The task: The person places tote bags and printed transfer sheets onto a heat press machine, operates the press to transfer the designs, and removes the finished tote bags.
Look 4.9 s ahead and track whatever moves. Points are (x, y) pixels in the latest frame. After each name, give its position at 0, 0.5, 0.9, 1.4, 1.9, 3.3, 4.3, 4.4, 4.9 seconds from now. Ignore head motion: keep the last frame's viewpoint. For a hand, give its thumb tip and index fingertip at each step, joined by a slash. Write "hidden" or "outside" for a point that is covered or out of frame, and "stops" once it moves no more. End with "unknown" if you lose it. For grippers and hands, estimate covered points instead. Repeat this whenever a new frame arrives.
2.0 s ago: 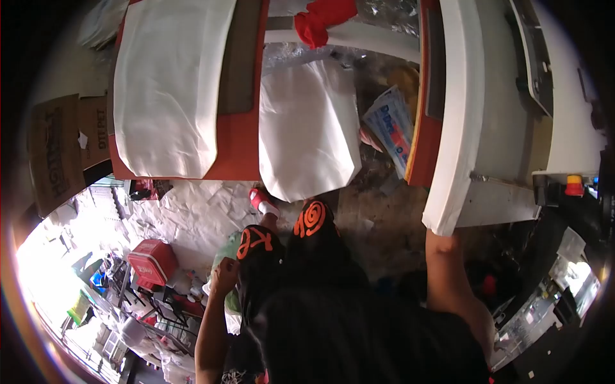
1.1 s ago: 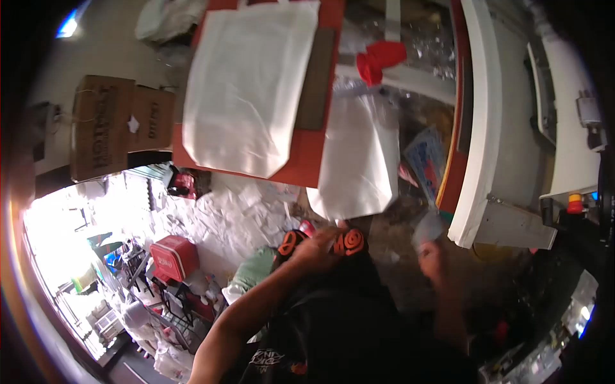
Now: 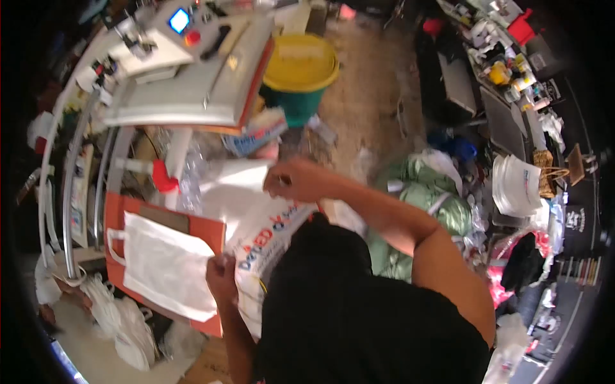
printed DepED transfer sheet: (269, 240) (251, 253) (272, 233) (293, 205) (250, 268) (158, 270) stops
sliding heat press head: (187, 67) (187, 67) (187, 67) (187, 67) (187, 67) (187, 67) (187, 67) (169, 69) (169, 65)
left hand: (232, 257)/(226, 254) (231, 288)/(233, 289) (245, 271)/(236, 269) (269, 250)/(263, 250) (235, 311)/(230, 312) (169, 300)/(157, 301) stops
right hand: (271, 189)/(267, 186) (240, 215)/(232, 211) (273, 180)/(263, 180) (297, 143)/(291, 145) (231, 218)/(226, 215) (165, 250)/(153, 241) (168, 136)/(167, 125) (191, 87)/(190, 72) (203, 67)/(205, 57)

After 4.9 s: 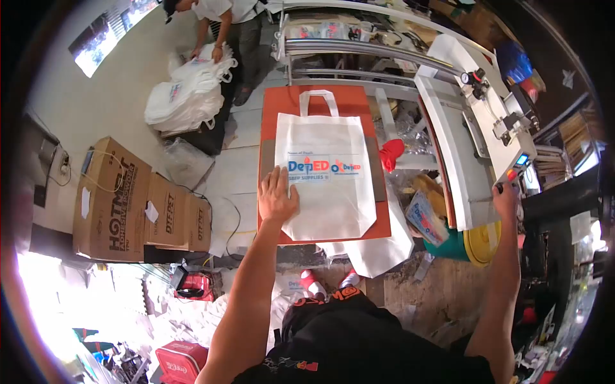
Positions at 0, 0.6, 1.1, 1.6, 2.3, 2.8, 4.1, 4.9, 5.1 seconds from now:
sliding heat press head: (480, 139) (405, 139) (340, 142) (284, 132) stops
white tote bag: (382, 252) (382, 252) (382, 252) (382, 252) (380, 237) (402, 255) (388, 245) (553, 174) (546, 149)
left hand: (292, 186)/(283, 166) (287, 183)/(278, 165) (233, 252)/(228, 244) (309, 342)/(303, 342) (379, 369)/(370, 370) (380, 324)/(375, 322) (363, 325)/(362, 326) (539, 161)/(532, 143) (527, 150)/(533, 140)
right hand: (495, 185)/(501, 184) (413, 199)/(430, 201) (379, 216)/(377, 196) (414, 222)/(416, 218) (397, 231)/(402, 227) (422, 246)/(422, 244) (409, 236)/(409, 236) (569, 169)/(566, 160) (561, 167)/(559, 161)

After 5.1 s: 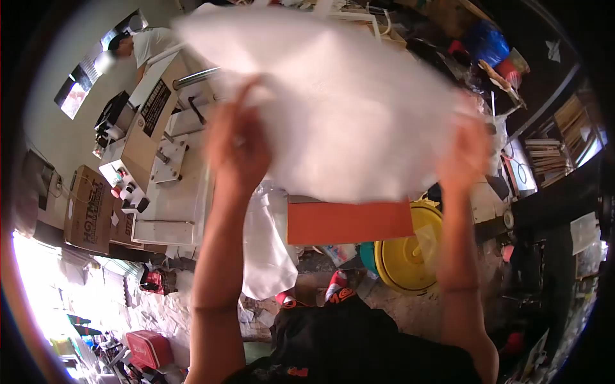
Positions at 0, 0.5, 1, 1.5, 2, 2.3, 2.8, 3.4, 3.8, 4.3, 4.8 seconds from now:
white tote bag: (336, 106) (346, 179) stops
printed DepED transfer sheet: hidden hidden hidden hidden hidden hidden hidden hidden (332, 254) (340, 255) (347, 257)
left hand: (249, 130)/(239, 111) (308, 192)/(308, 184) (333, 190)/(331, 175) (340, 133)/(333, 118) (302, 196)/(295, 181) (304, 216)/(296, 223) (303, 212)/(296, 217) (259, 265)/(259, 268) (244, 346)/(240, 347) (241, 354)/(236, 356) (273, 315)/(270, 313)
right hand: (449, 136)/(445, 123) (390, 196)/(389, 188) (359, 184)/(360, 171) (347, 131)/(355, 118) (395, 183)/(402, 168) (393, 206)/(400, 210) (393, 201)/(398, 207) (408, 240)/(408, 240) (338, 251)/(345, 246) (349, 242)/(351, 238) (360, 242)/(362, 235)

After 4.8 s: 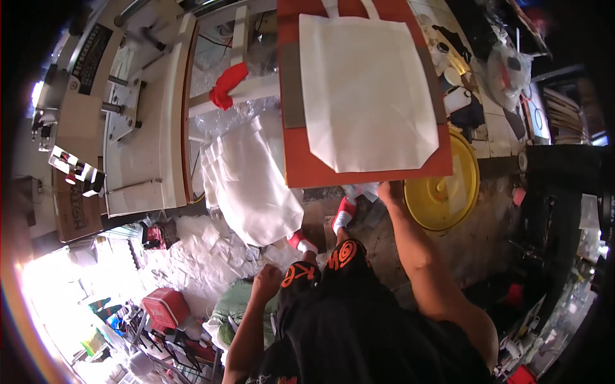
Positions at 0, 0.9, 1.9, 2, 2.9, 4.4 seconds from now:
printed DepED transfer sheet: (363, 191) (365, 75) (370, 75) stops
left hand: (279, 270)/(275, 267) (309, 114)/(294, 100) (336, 103)/(326, 82) (336, 104)/(327, 82) (337, 106)/(324, 81) (108, 184)/(98, 178)
right hand: (378, 172)/(381, 164) (412, 53)/(411, 50) (402, 106)/(412, 81) stops

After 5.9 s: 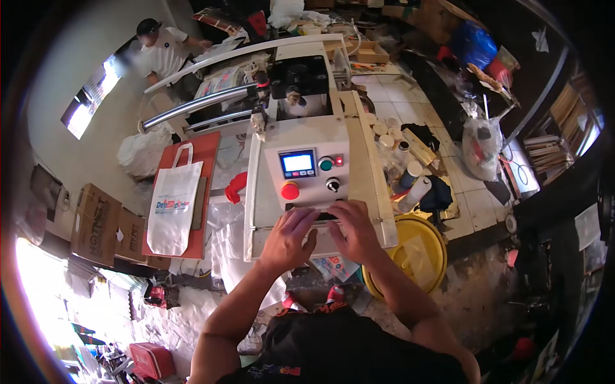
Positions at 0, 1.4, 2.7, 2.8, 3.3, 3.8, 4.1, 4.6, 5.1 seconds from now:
printed DepED transfer sheet: (173, 205) (159, 203) hidden hidden hidden hidden hidden hidden hidden
sliding heat press head: (312, 173) (333, 156) stops
white tote bag: (240, 267) (240, 267) (240, 269) (247, 275) (248, 269) (224, 276) (203, 289) (120, 261) (101, 180)
left hand: (311, 231)/(314, 213) (186, 189)/(190, 185) (202, 341)/(205, 343) (201, 348)/(203, 351) (212, 365)/(215, 365) (201, 323)/(209, 326) (189, 290)/(191, 277) (104, 246)/(120, 247) (95, 194)/(103, 192)
right hand: (332, 221)/(331, 208) (303, 212)/(309, 202) (262, 271)/(269, 264) (269, 269)/(279, 258) (279, 273)/(284, 265) (252, 277)/(252, 274) (240, 287)/(243, 267) (177, 239)/(172, 237) (131, 187)/(132, 184)

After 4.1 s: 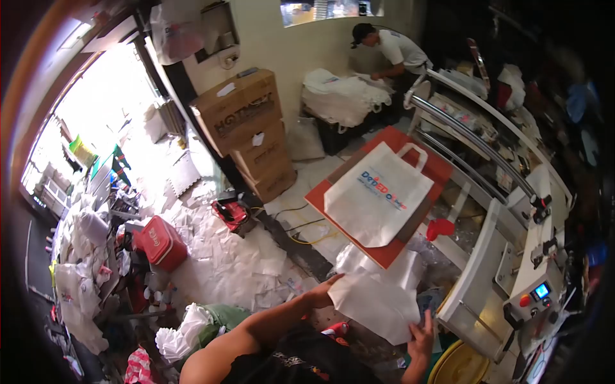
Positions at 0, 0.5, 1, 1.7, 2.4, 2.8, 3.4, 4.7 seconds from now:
white tote bag: (377, 302) (385, 245) (405, 123) (379, 195) (381, 195) (382, 198) (383, 195) (381, 200)
left hand: (346, 284)/(351, 270) (316, 171)/(344, 196) (347, 106)/(353, 114) (339, 188)/(341, 185) (374, 190)/(381, 177) stops
right hand: (412, 325)/(423, 308) (481, 285)/(462, 271) (441, 173)/(436, 167) (397, 226)/(402, 222) (411, 173)/(419, 165) (426, 161)/(428, 157) (410, 181)/(412, 171) (400, 152)/(409, 145)

